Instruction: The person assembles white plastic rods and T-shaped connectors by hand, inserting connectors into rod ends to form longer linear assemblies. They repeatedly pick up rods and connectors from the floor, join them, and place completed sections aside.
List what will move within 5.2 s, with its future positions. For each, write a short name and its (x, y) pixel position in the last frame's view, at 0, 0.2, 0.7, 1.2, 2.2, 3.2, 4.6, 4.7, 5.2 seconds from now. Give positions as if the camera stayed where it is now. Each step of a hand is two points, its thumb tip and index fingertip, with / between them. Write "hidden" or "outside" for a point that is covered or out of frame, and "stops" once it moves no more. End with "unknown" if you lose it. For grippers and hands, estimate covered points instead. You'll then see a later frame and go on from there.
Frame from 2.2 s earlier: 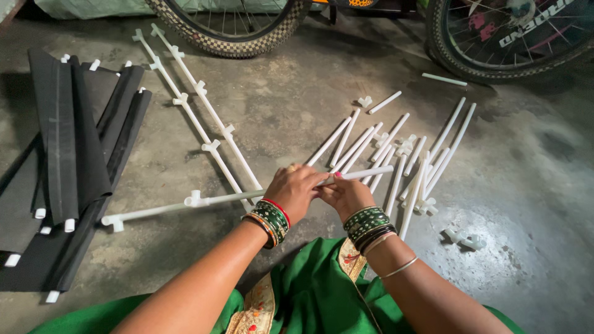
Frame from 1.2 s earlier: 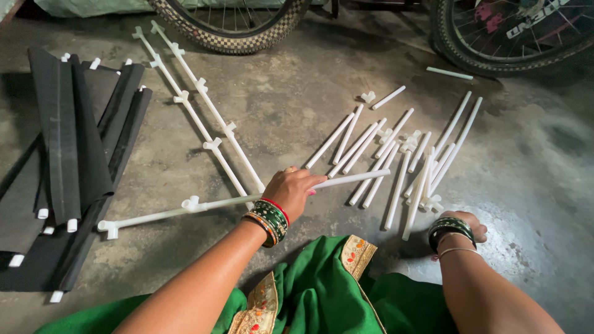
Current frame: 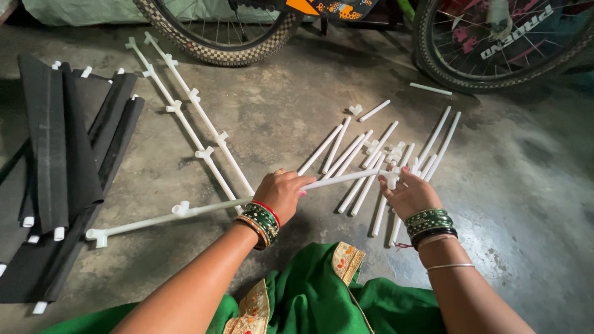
long white rod assembly with connectors: (237, 202) (237, 201) (236, 202) (235, 202) (235, 201) (232, 205) (232, 197) (229, 199) (224, 195)
white plastic connector: (391, 176) (389, 175) (391, 176) (388, 176) (381, 173) (382, 177) (380, 170) (379, 170) (377, 184)
left hand: (301, 190)/(313, 179) (302, 190)/(313, 180) (301, 189)/(312, 179) (301, 189)/(312, 179) (301, 189)/(312, 179) (308, 192)/(311, 177) (299, 186)/(298, 185) (299, 186)/(296, 186) (298, 188)/(302, 189)
right hand: (405, 168)/(401, 168) (399, 165)/(391, 166) (401, 169)/(394, 171) (395, 169)/(391, 168) (388, 165)/(380, 165) (389, 164)/(379, 165) (379, 176)/(373, 152) (377, 176)/(371, 156) (379, 168)/(371, 172)

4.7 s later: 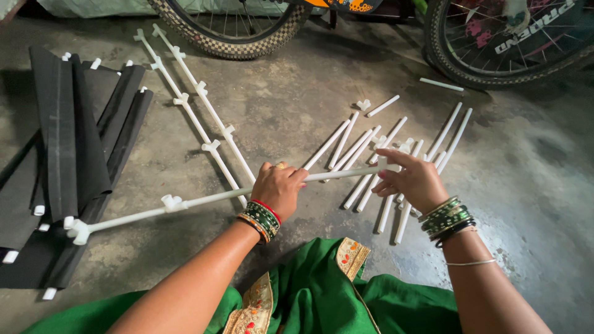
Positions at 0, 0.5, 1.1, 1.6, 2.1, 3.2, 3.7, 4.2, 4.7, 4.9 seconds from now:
long white rod assembly with connectors: (234, 193) (228, 189) (229, 190) (258, 189) (280, 184) (282, 183) (287, 188) (289, 193) stops
white plastic connector: (386, 166) (383, 180) (386, 178) (407, 162) (424, 155) (430, 164) (436, 161) (444, 175) stops
left hand: (304, 182)/(301, 182) (303, 183)/(307, 184) (305, 181)/(310, 181) (307, 188)/(313, 161) (292, 184)/(298, 177) (308, 185)/(309, 177) (305, 186)/(302, 186) (311, 191)/(301, 194) (312, 192)/(303, 203) (313, 193)/(303, 204)
right hand: (383, 172)/(377, 152) (385, 164)/(376, 168) (384, 163)/(387, 188) (400, 161)/(402, 161) (413, 159)/(420, 154) (444, 153)/(434, 153) (451, 154)/(441, 147) (466, 156)/(451, 165) (458, 154)/(451, 163) (460, 153)/(455, 164)

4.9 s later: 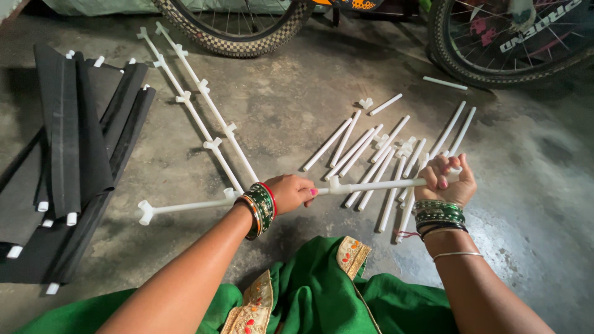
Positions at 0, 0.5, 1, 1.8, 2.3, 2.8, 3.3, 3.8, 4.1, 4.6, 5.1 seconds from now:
long white rod assembly with connectors: (292, 194) (286, 186) (315, 181) (336, 168) (352, 176) (353, 175) (356, 175) (370, 163) (376, 166) (376, 169) (384, 168)
white plastic connector: (451, 173) (438, 157) (455, 161) (478, 167) (493, 178) (498, 169) (503, 161) (514, 189) (522, 188) (525, 172) (529, 189)
left hand: (315, 192)/(306, 203) (311, 181)/(306, 187) (307, 187)/(305, 172) (288, 159)/(278, 162) (306, 169)/(298, 164) (306, 167)/(298, 166) (304, 167)/(295, 176) (255, 147)/(244, 125) (244, 134)/(245, 128) (237, 135)/(238, 154) (247, 129)/(249, 130)
right hand: (465, 153)/(460, 164) (448, 156)/(414, 148) (389, 165)/(375, 168) (416, 163)/(409, 164) (417, 165)/(407, 163) (422, 160)/(413, 164) (422, 157)/(413, 159) (447, 167)/(437, 166) (449, 166)/(441, 167) (447, 157)/(444, 162) (460, 171)/(449, 167)

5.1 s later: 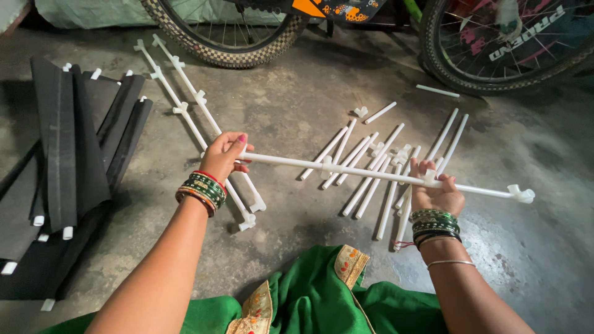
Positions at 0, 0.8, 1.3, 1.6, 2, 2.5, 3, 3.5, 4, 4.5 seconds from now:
long white rod assembly with connectors: (379, 174) (373, 178) (379, 170) (376, 167) (378, 169) (337, 183) (318, 183) (313, 185) (302, 179) (294, 178)
white plastic connector: (521, 194) (516, 191) (520, 191) (525, 181) (532, 177) (487, 154) (466, 157) (460, 167) (449, 162) (440, 180)
left hand: (243, 137)/(245, 138) (239, 135)/(242, 154) (233, 137)/(240, 130) (225, 133)/(234, 147) (228, 137)/(236, 152) (329, 194)/(324, 169) (317, 188)/(316, 183) (315, 188)/(311, 186) (297, 182)/(299, 178) (299, 181)/(295, 180)
right hand: (454, 177)/(443, 172) (457, 181)/(436, 180) (444, 169)/(438, 165) (437, 160)/(432, 160) (435, 160)/(435, 160) (389, 164)/(384, 159) (377, 162)/(366, 165) (389, 160)/(385, 167) (459, 158)/(448, 159) (450, 164)/(440, 170)

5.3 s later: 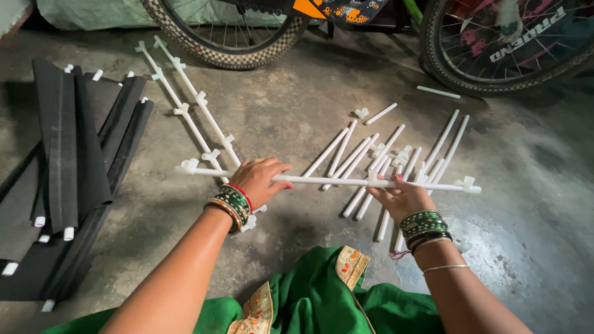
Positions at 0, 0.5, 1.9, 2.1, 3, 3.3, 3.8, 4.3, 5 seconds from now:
long white rod assembly with connectors: (327, 180) (330, 177) (336, 177) (331, 176) (328, 160) (325, 168) (303, 169) (264, 165) (240, 164)
white plastic connector: (468, 186) (474, 185) (482, 181) (479, 180) (473, 197) (470, 195) (445, 191) (409, 185) (384, 163)
left hand: (291, 185)/(289, 168) (282, 177)/(278, 163) (290, 174)/(290, 168) (283, 174)/(286, 170) (262, 155)/(250, 130) (261, 148)/(231, 143) (228, 154)/(223, 150) (281, 162)/(281, 162) (265, 159)/(267, 161)
right hand: (397, 176)/(396, 177) (399, 174)/(396, 177) (403, 174)/(400, 177) (401, 170)/(395, 173) (403, 175)/(393, 174) (397, 177)/(387, 175) (411, 178)/(404, 180) (373, 173)/(359, 174) (422, 205)/(426, 198)

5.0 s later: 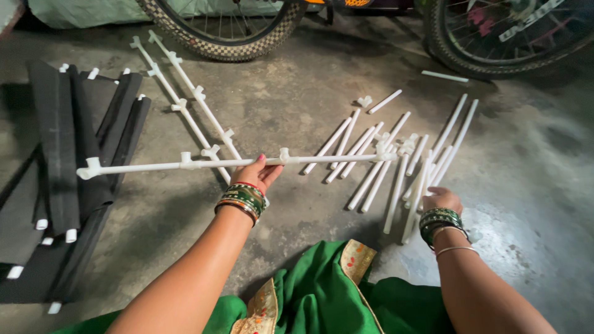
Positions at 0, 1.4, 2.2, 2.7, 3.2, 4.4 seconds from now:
long white rod assembly with connectors: (238, 162) (237, 169) (223, 178) (219, 177) (219, 179) (208, 183)
white plastic connector: (384, 155) (377, 164) (357, 172) (354, 168) (354, 168) (354, 174)
short white plastic rod: (417, 197) (434, 158) (414, 156) (421, 158) (417, 162) (411, 169)
black fabric shelf panel with rods: (65, 149) (65, 149) (55, 155) stops
left hand: (262, 156)/(264, 158) (254, 161)/(259, 164) (295, 180)/(319, 169) (294, 178)/(314, 166) (297, 178)/(315, 165) (302, 178)/(314, 173)
right hand: (427, 196)/(430, 189) (397, 162)/(399, 157) (375, 163)/(375, 161) (383, 165)/(381, 164) (379, 166)/(376, 166) (401, 159)/(398, 164)

